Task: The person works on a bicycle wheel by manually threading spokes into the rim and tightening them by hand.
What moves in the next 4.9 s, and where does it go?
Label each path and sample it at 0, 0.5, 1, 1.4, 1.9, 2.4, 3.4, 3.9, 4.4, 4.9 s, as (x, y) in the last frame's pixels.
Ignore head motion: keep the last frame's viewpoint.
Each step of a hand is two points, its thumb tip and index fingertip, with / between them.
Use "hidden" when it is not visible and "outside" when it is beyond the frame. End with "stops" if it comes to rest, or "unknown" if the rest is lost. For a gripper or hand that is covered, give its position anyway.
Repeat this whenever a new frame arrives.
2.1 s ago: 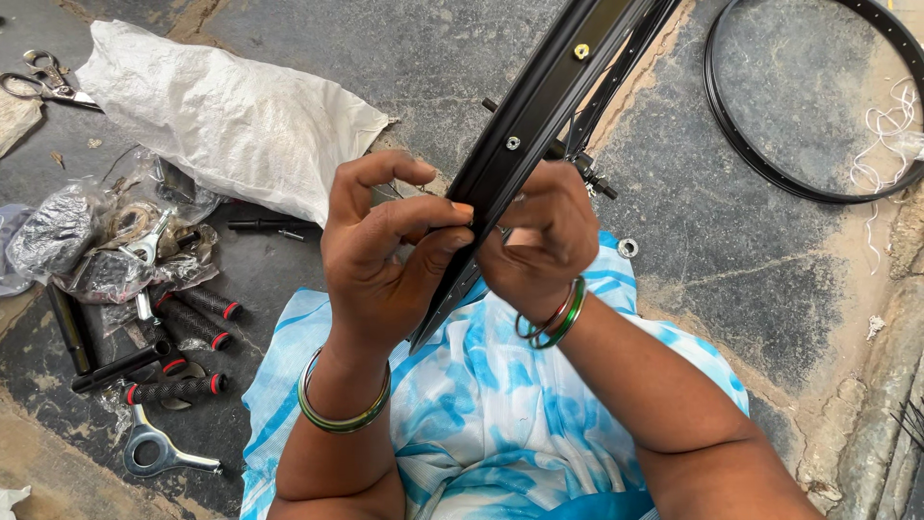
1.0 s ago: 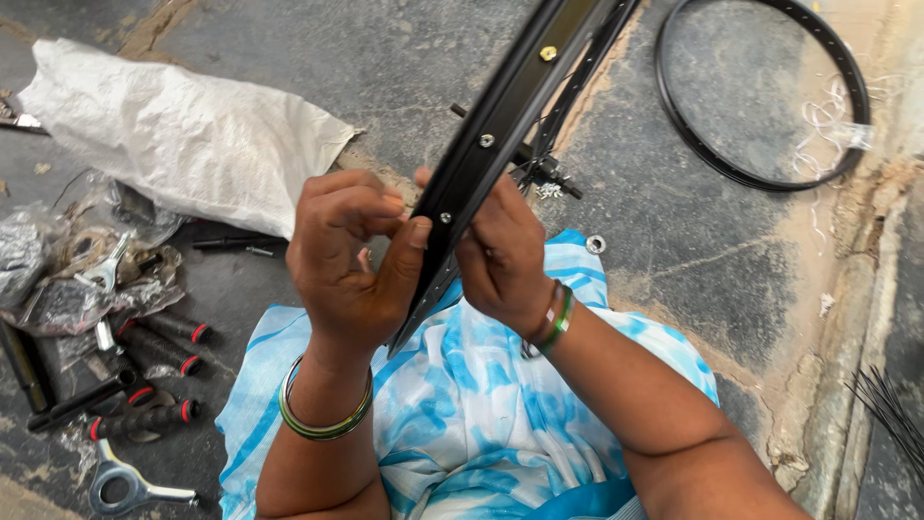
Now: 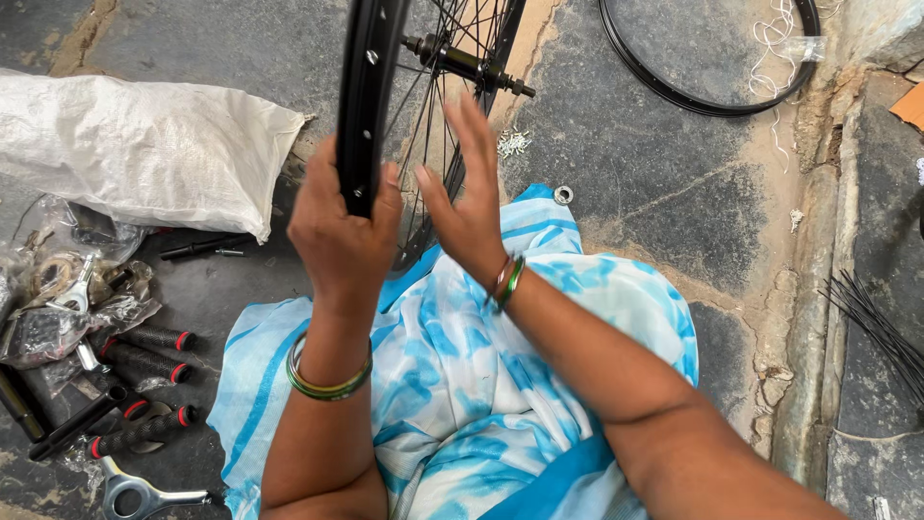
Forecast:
black spoked bicycle wheel: (440, 69) (431, 68) (429, 69) (425, 68) (431, 70) (436, 66) (432, 66) (426, 73) (415, 70) (405, 84)
thin black spoke: hidden (463, 140) (497, 184) (387, 160) (413, 116) (420, 112) (407, 139) (406, 150) (392, 139) hidden
left hand: (391, 163)/(348, 132) (325, 150)/(287, 137) (325, 132)/(275, 104) (336, 163)/(353, 137) (385, 158)/(373, 147) (386, 159)/(373, 149) (393, 190)/(382, 158) (346, 178)/(362, 143) (346, 171)/(373, 145) (366, 174)/(385, 132)
right hand: (422, 173)/(447, 113) (436, 162)/(464, 138) (487, 156)/(487, 149) (411, 183)/(398, 118) (431, 171)/(448, 144) (439, 163)/(439, 168) (416, 113)/(405, 107) (405, 156)/(391, 161) (390, 138)/(376, 138) (407, 136)/(394, 119)

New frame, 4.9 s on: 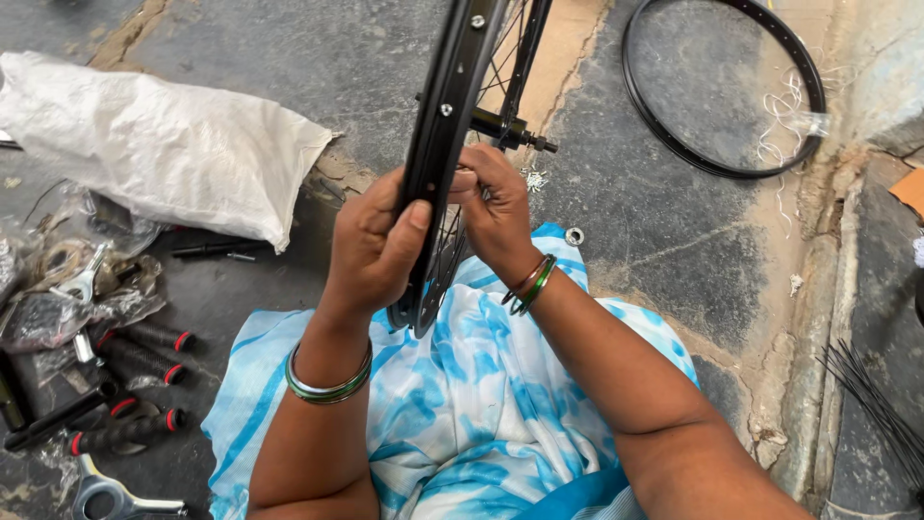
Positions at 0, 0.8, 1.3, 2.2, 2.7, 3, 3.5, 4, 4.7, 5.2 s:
black spoked bicycle wheel: (469, 127) (481, 127) (477, 130) (474, 134) (488, 133) (486, 128) (473, 118) (480, 94) (461, 100) (481, 97)
left hand: (423, 202)/(443, 167) (438, 206)/(461, 179) (438, 208)/(464, 176) (443, 198)/(473, 171) (446, 207)/(471, 174) (427, 206)/(449, 170) (412, 195)/(429, 167) (437, 188)/(447, 170) (434, 206)/(460, 167) (446, 211)/(463, 176)
right hand: (452, 172)/(443, 156) (457, 220)/(448, 172) (461, 242)/(463, 223) (470, 222)/(457, 219) (470, 231)/(464, 231) (504, 223)/(507, 196) (578, 195)/(577, 192) (539, 193)/(533, 188) (604, 117)/(600, 109) (444, 195)/(385, 143)

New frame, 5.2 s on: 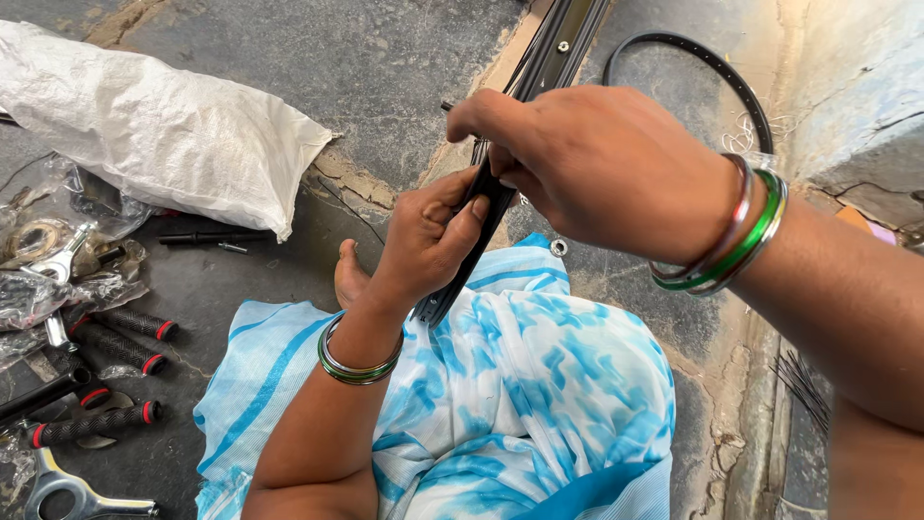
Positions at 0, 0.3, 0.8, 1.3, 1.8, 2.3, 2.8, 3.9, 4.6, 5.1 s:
black spoked bicycle wheel: (523, 101) (530, 86) (519, 88) (517, 105) (511, 102) (503, 124) (501, 117) (503, 113) (515, 106) (516, 118)
small silver spoke nipple: hidden hidden hidden hidden hidden hidden (445, 183) (446, 182) (455, 180) (462, 178)
left hand: (480, 203)/(496, 172) (481, 198)/(498, 173) (473, 203)/(484, 202) (474, 223)/(467, 213) (464, 204)/(455, 168) (459, 182)/(452, 175) (448, 187)/(438, 170) (441, 183)/(443, 161) (460, 181)/(455, 169) (449, 177)/(453, 160)
right hand: (500, 180)/(458, 125) (500, 173)/(454, 125) (486, 183)/(459, 154) (453, 212)/(443, 171) (465, 189)/(455, 156) (477, 188)/(460, 172) (451, 187)/(457, 175) (462, 191)/(458, 158) (463, 183)/(481, 165) (463, 177)/(468, 171)

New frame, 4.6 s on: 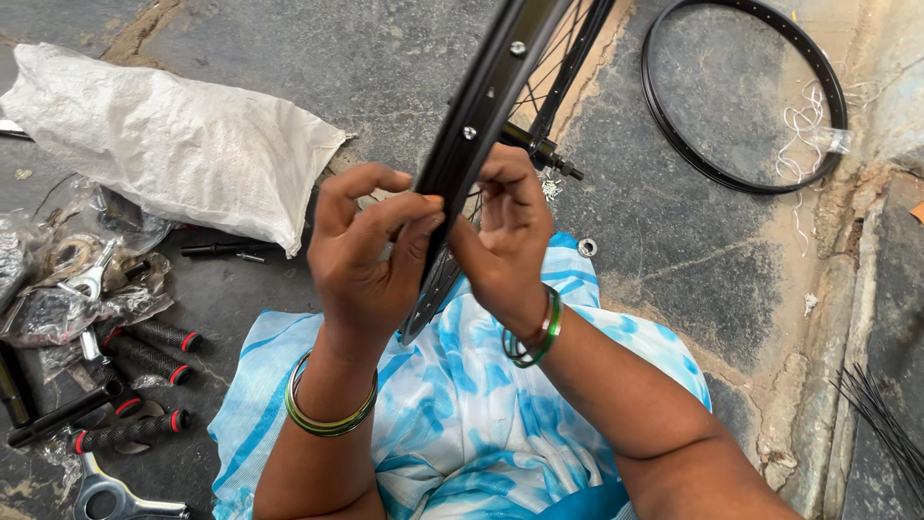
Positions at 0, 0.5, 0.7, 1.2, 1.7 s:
small silver spoke nipple: (434, 208) (442, 205) (449, 205) (442, 213) (445, 192)
left hand: (438, 209)/(430, 198) (425, 207)/(427, 188) (442, 211)/(434, 193) (433, 215)/(431, 192) (425, 202)/(412, 169)
right hand: (442, 211)/(462, 190) (446, 201)/(449, 195) (435, 203)/(462, 205) (449, 211)/(437, 190) (447, 202)/(453, 179)

